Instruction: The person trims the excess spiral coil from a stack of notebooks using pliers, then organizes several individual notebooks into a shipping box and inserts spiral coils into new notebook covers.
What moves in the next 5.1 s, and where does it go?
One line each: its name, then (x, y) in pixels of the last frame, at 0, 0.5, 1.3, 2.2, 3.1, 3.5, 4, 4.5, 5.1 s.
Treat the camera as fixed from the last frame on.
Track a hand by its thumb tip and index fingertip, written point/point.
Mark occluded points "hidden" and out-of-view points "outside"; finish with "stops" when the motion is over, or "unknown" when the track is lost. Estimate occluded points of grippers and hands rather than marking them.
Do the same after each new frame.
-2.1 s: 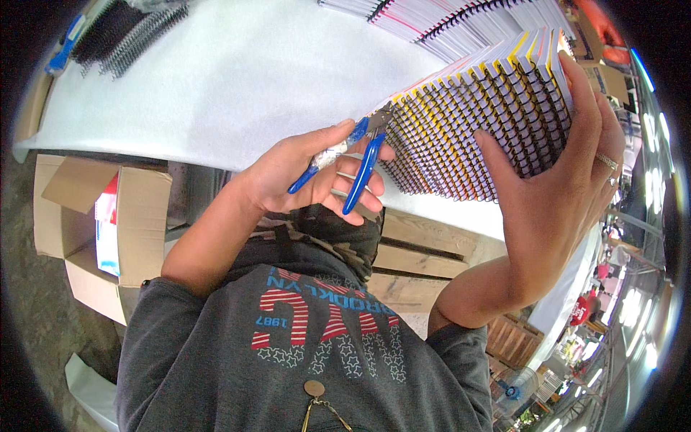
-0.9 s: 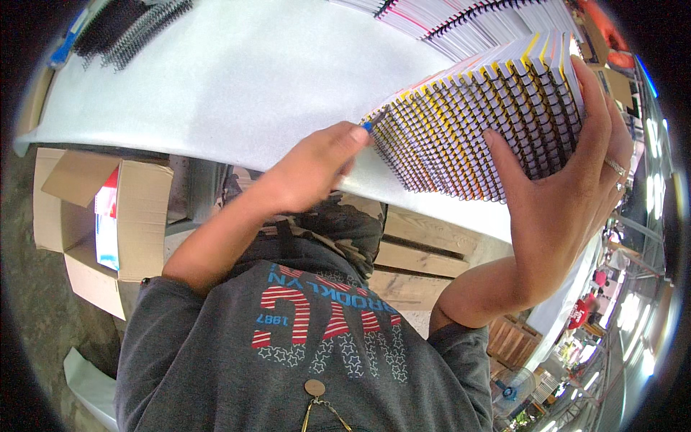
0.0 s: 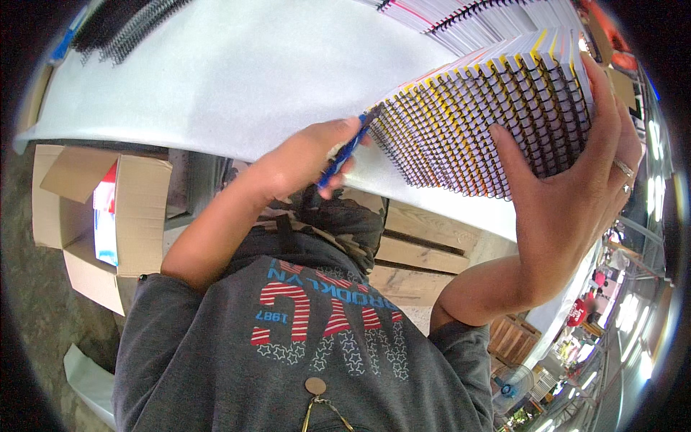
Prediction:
blue-handled pliers: (355, 136) (358, 127) (350, 138) (344, 139) (345, 139) (354, 126) (341, 139) (347, 130) (231, 59)
stack of yellow-orange spiral notebooks: (484, 121) (484, 121) (484, 121) (484, 121) (484, 121) (484, 121) (484, 121) (484, 121) (434, 58)
left hand: (359, 125)/(361, 135) (356, 128)/(360, 149) (345, 122)/(362, 153) (336, 117)/(360, 152) (356, 132)/(340, 143) (362, 148)/(344, 123) (343, 114)/(350, 152) (355, 148)/(330, 124) (335, 119)/(324, 91)
right hand: (519, 137)/(576, 67) (517, 136)/(577, 70) (522, 136)/(579, 75) (528, 134)/(583, 75) (533, 133)/(584, 77) (531, 130)/(582, 73) (527, 138)/(587, 85) (523, 148)/(594, 96) (493, 109)/(467, 78)

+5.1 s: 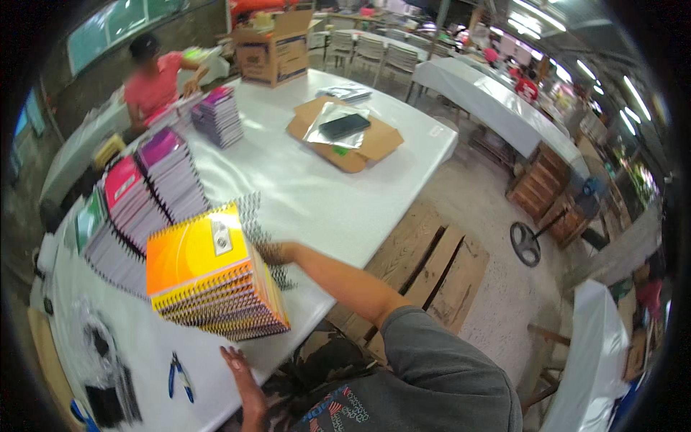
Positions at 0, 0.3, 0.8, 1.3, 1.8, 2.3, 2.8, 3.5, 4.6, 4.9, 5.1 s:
stack of yellow-orange spiral notebooks: (214, 275) (208, 277) (204, 290) (204, 283) (197, 297) (197, 297) (198, 297) (189, 295) (195, 284) (206, 279) (218, 271)
left hand: (236, 354)/(223, 343) (216, 338)/(216, 323) (203, 324)/(216, 314) (201, 334)/(212, 314) (147, 328)/(174, 294) (118, 332)/(130, 271) (123, 342)/(136, 268) (136, 360)/(134, 295) (178, 320)/(205, 306) (171, 347)/(186, 326) (190, 347)/(195, 325)
right hand: (254, 248)/(236, 249) (244, 276)/(228, 284) (258, 300)/(258, 284) (258, 309)/(257, 280) (277, 295)/(267, 249) (305, 307)/(291, 213) (277, 337)/(236, 214) (259, 173)/(227, 161) (272, 274)/(244, 275) (269, 339)/(255, 279) (271, 341)/(253, 282)

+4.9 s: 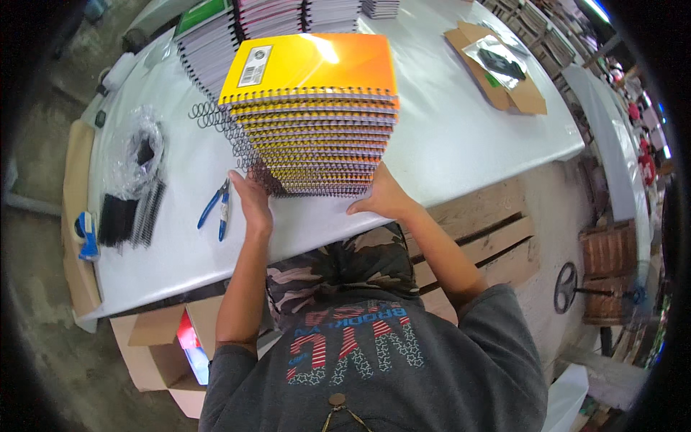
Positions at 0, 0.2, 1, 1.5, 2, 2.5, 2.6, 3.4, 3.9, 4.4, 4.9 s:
blue-handled pliers: (218, 204) (218, 204) (218, 204) (218, 204) (218, 204) (218, 204) (218, 204) (218, 204) (218, 204) (238, 226) (308, 224)
stack of yellow-orange spiral notebooks: (311, 113) (330, 111) (333, 109) (337, 108) (339, 105) (339, 103) (339, 101) (335, 100) (336, 111) stops
left hand: (231, 169)/(257, 155) (255, 175)/(269, 157) (249, 175)/(272, 158) (249, 178)/(276, 165) (243, 179)/(268, 171) (241, 166)/(269, 161) (228, 171)/(244, 147) (233, 98)/(245, 84) (227, 192)/(203, 184) (227, 220)/(249, 208) (300, 213)/(328, 204)
right hand: (346, 203)/(362, 138) (346, 207)/(359, 140) (351, 206)/(352, 149) (353, 212)/(359, 142) (354, 210)/(362, 137) (342, 188)/(363, 130) (358, 181)/(386, 111) (415, 97)/(423, 33) (516, 144)/(548, 76) (244, 200)/(241, 187) (306, 187)/(296, 172)

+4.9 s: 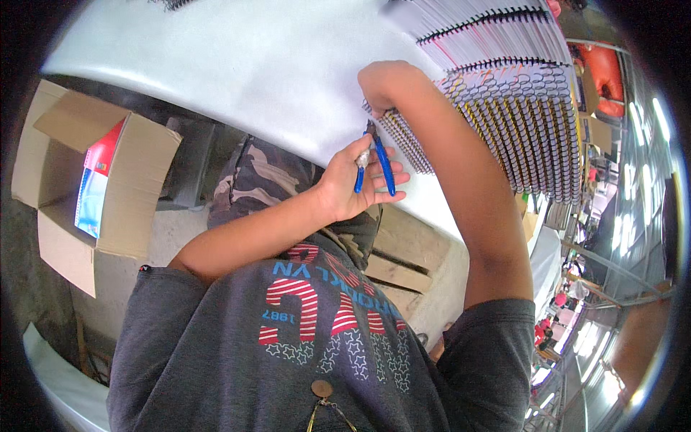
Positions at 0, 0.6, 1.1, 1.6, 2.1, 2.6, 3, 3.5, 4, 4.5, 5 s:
blue-handled pliers: (374, 153) (378, 150) (378, 150) (378, 146) (378, 146) (386, 148) (391, 145) (395, 147) (392, 151) (399, 145) (407, 147)
left hand: (364, 135)/(393, 154) (370, 131)/(392, 155) (375, 127)/(391, 156) (376, 122)/(388, 154) (377, 125)/(389, 156) (380, 127)/(393, 162) (386, 125)/(397, 157) (389, 126)/(401, 160) (385, 131)/(399, 162) (394, 126)/(403, 158) (402, 125)/(411, 157)
right hand: (382, 119)/(382, 98) (374, 106)/(376, 94) (382, 105)/(378, 101) (382, 101)/(378, 99) (387, 100)/(380, 98) (398, 106)/(391, 97) (403, 105)/(394, 100) unknown

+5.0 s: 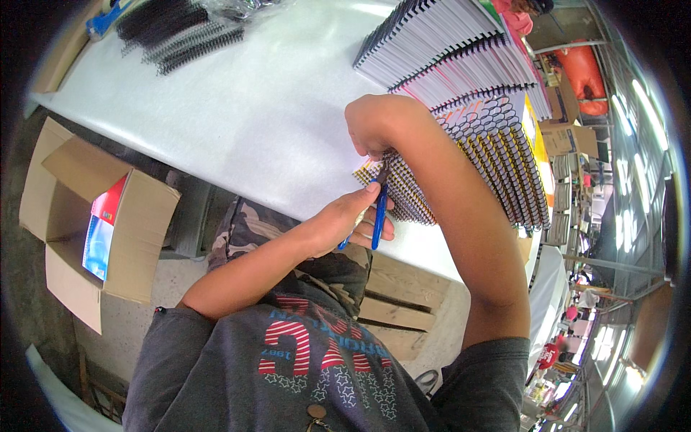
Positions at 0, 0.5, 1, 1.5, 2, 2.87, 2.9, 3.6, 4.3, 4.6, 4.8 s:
blue-handled pliers: (378, 201) (380, 199) (383, 206) (387, 210) (387, 199) (386, 201) (385, 201) (389, 206) (389, 209) (393, 196) (393, 205)
left hand: (373, 180)/(388, 207) (371, 175)/(388, 209) (379, 186)/(396, 216) (384, 191)/(397, 220) (382, 176)/(400, 207) (383, 180)/(399, 209) (382, 180)/(398, 209) (383, 184)/(402, 215) (385, 185)/(404, 217) (385, 173)/(405, 207) (389, 186)/(406, 218)
right hand: (381, 158)/(369, 150) (387, 154)/(372, 148) (394, 158)/(387, 148) (397, 150)/(386, 146) (385, 147)/(382, 143) (386, 145)/(382, 136) (385, 144)/(380, 134) (391, 150)/(378, 145) (403, 148)/(383, 140) stops

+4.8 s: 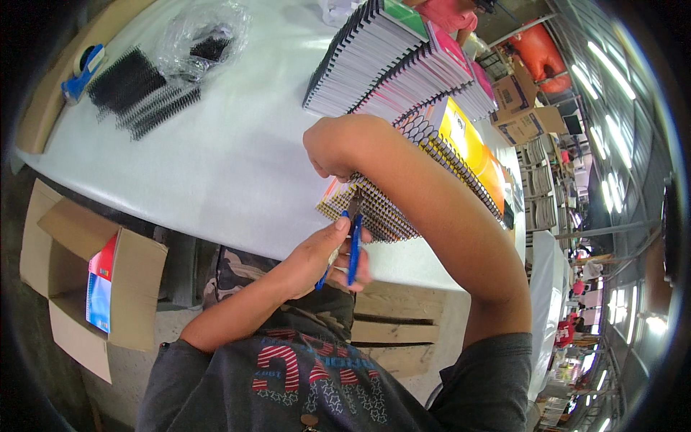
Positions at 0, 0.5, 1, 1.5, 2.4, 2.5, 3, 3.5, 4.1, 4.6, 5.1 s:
blue-handled pliers: (350, 231) (351, 225) (355, 221) (363, 223) (157, 165) (170, 158) (176, 152) (337, 222) (360, 211) (364, 206) (361, 217)
left hand: (340, 215)/(366, 240) (342, 209)/(369, 234) (340, 201)/(371, 230) (349, 206)/(379, 231) (162, 161)/(167, 156) (179, 160)/(179, 155) (181, 156)/(177, 153) (319, 202)/(360, 224) (344, 189)/(374, 217) (350, 186)/(383, 208) (351, 196)/(377, 228)
right hand: (350, 175)/(330, 171) (348, 163)/(347, 164) (362, 180)/(344, 169) (357, 178)/(338, 170) (269, 87)/(256, 81) (243, 50)/(231, 42) (243, 25)/(242, 6) (353, 158)/(369, 129) (362, 154)/(359, 144) stops

